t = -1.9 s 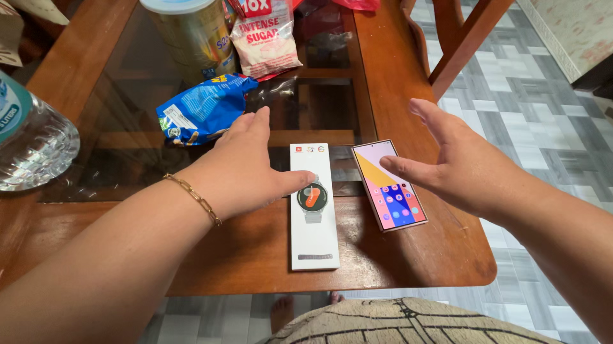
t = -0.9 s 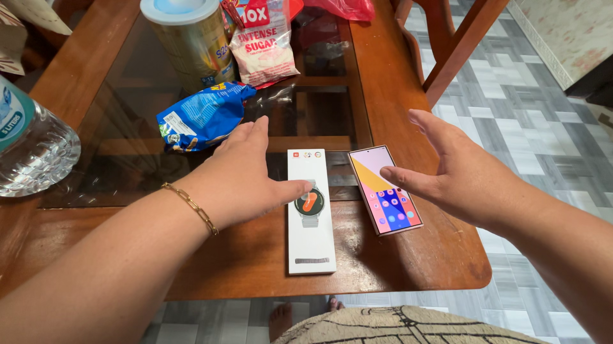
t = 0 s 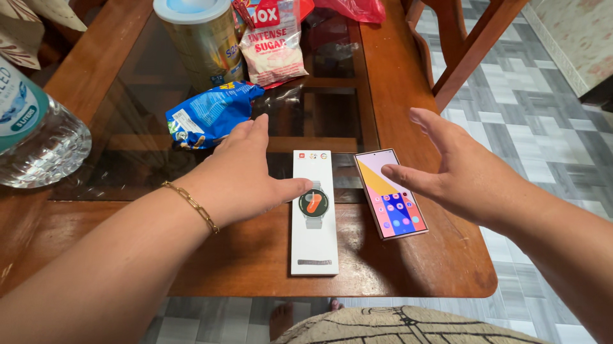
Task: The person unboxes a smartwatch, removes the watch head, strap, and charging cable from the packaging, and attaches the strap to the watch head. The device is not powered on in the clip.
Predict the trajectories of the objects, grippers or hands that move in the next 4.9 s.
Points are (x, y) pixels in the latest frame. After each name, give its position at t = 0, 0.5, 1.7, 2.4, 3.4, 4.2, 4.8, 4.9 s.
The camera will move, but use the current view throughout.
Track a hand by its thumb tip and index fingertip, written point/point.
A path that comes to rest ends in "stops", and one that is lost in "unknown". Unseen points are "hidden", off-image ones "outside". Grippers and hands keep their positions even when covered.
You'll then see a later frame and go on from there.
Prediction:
blue snack bag: (211, 116) (211, 116) (211, 116) (211, 116) (224, 110) (178, 136) (132, 127) (132, 127)
left hand: (307, 188)/(257, 116) (297, 190)/(247, 118) (296, 193)/(243, 119) (293, 185)/(239, 118) (239, 160)/(208, 110) (171, 176)/(134, 123) (213, 187)/(180, 139) (252, 198)/(235, 164)
right hand: (384, 173)/(417, 110) (376, 173)/(407, 111) (373, 179)/(402, 117) (363, 173)/(389, 120) (360, 171)/(372, 129) (350, 172)/(364, 131) (341, 197)/(349, 171) (345, 205)/(349, 188)

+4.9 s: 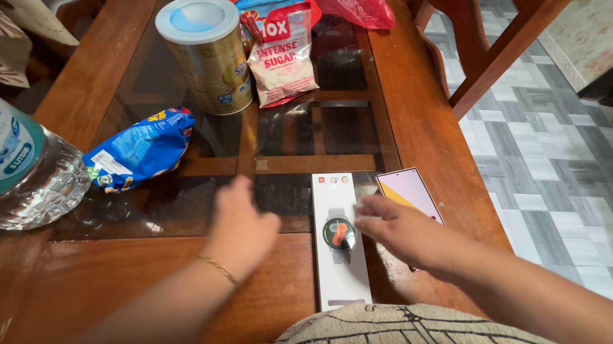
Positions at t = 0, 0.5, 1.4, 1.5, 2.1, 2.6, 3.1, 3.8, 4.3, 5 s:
white smartwatch box lid: (339, 239) (338, 237) (342, 221) (345, 220) (354, 216) (375, 202) (395, 212) (376, 177) (363, 180) (371, 178)
left hand: (265, 215)/(246, 181) (317, 235)/(325, 227) (325, 212)/(312, 203) (324, 215)/(312, 206) (333, 219)/(313, 200) (344, 195)/(326, 174) (322, 159)/(328, 163) (267, 142)/(283, 139) (255, 149)/(272, 141) (272, 181)/(276, 135)
right hand: (361, 222)/(362, 204) (367, 223)/(350, 216) (363, 205)/(343, 199) (360, 204)/(345, 197) (364, 204)/(357, 190) (384, 182)/(365, 165) (398, 176)/(369, 161) (411, 157)/(387, 151) (421, 181)/(395, 154) (436, 157)/(410, 131)

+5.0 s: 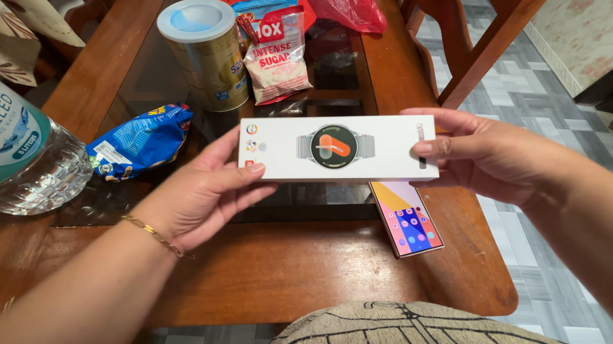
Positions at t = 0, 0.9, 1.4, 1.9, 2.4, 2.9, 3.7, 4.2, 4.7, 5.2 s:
white smartwatch box lid: (338, 147) (328, 168) (329, 203) (329, 225) (334, 224) (337, 220) (336, 217) (335, 212) (333, 194) (316, 186)
left hand: (258, 168)/(264, 124) (287, 136)/(295, 131) (309, 172)/(314, 159) (311, 201)/(299, 193) (317, 204)/(307, 194) (318, 205)/(314, 191) (316, 207)/(313, 188) (315, 203)/(314, 183) (316, 184)/(311, 167) (301, 170)/(308, 168)
right hand: (420, 143)/(397, 119) (373, 203)/(356, 198) (348, 216)/(340, 221) (343, 227)/(339, 228) (350, 232)/(344, 228) (355, 228)/(349, 225) (354, 224)/(349, 222) (355, 221)/(349, 219) (355, 200)/(348, 199) (349, 181)/(346, 189)

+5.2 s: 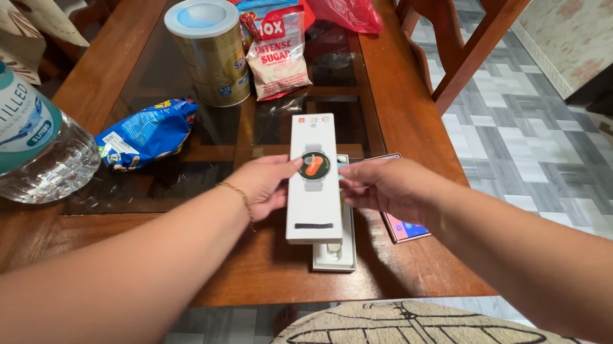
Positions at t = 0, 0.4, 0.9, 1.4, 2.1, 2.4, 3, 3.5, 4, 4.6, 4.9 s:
white smartwatch box lid: (314, 175) (278, 189) (286, 198) stops
blue-green-yellow paper card: (342, 182) (342, 182) (342, 182) (342, 182) (331, 192) (331, 193) (322, 188) (286, 192) (291, 193) (291, 178) (291, 178)
beige strap with buckle: (333, 247) (333, 247) (333, 247) (333, 247) (333, 247) (333, 247) (333, 247) (333, 247) (333, 247) (333, 247) (330, 210)
left hand: (300, 160)/(306, 160) (266, 175)/(271, 174) (276, 187)/(272, 182) (301, 198)/(271, 197) (317, 203)/(309, 199) (313, 202)/(303, 201) (313, 197)/(303, 191) (281, 201)/(270, 198) (302, 204)/(288, 200) (328, 245)/(321, 218) (330, 245)/(326, 213)
right hand: (346, 169)/(343, 177) (361, 174)/(359, 182) (360, 185)/(359, 193) (361, 194)/(354, 197) (351, 198)/(343, 206) (350, 199)/(341, 206) (351, 198)/(342, 203) (363, 200)/(353, 205) (361, 202)/(349, 209) (350, 209)/(340, 218) (350, 207)/(340, 217)

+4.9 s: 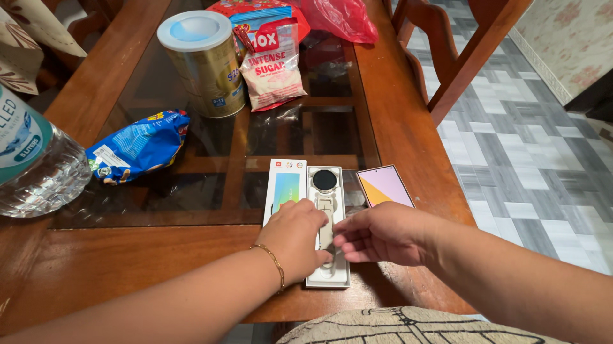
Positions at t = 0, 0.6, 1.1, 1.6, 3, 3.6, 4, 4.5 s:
beige strap with buckle: (326, 226) (328, 225) (325, 215) (327, 204) (336, 170) (339, 166) stops
left hand: (327, 260)/(323, 227) (328, 256)/(325, 235) (329, 251)/(323, 242) (324, 208)/(325, 204) (307, 166)/(308, 169) (301, 152)/(308, 162) (311, 159)/(316, 163) (307, 162)/(312, 165)
right hand: (346, 221)/(336, 231) (352, 218)/(343, 229) (353, 221)/(345, 230) (351, 224)/(342, 232) (377, 164)/(366, 169) (382, 167)/(367, 161) (377, 157)/(366, 162) (382, 161)/(376, 149)

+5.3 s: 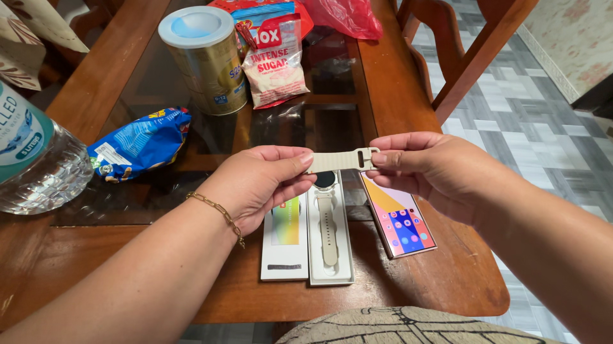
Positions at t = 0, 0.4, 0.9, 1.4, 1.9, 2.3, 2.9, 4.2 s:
beige strap with buckle: (342, 161) (351, 153) (372, 206) (364, 241) stops
beige strap with holes: (328, 230) (328, 230) (328, 230) (328, 230) (328, 230) (328, 230) (328, 230) (323, 204)
smartphone with lit screen: (398, 212) (398, 212) (398, 212) (398, 212) (398, 212) (391, 206) (413, 216) (420, 218)
left hand: (304, 156)/(308, 156) (324, 168)/(326, 169) (348, 222)/(340, 219) (315, 229)/(308, 221) (315, 227)/(309, 219) (313, 221)/(306, 215) (309, 222)/(303, 219) (316, 211)/(318, 212)
right hand: (383, 154)/(374, 148) (383, 147)/(371, 151) (382, 201)/(380, 201) (364, 237)/(363, 223) (371, 234)/(377, 233) (375, 219)/(416, 183) (391, 226)/(439, 205) (369, 212)/(375, 192)

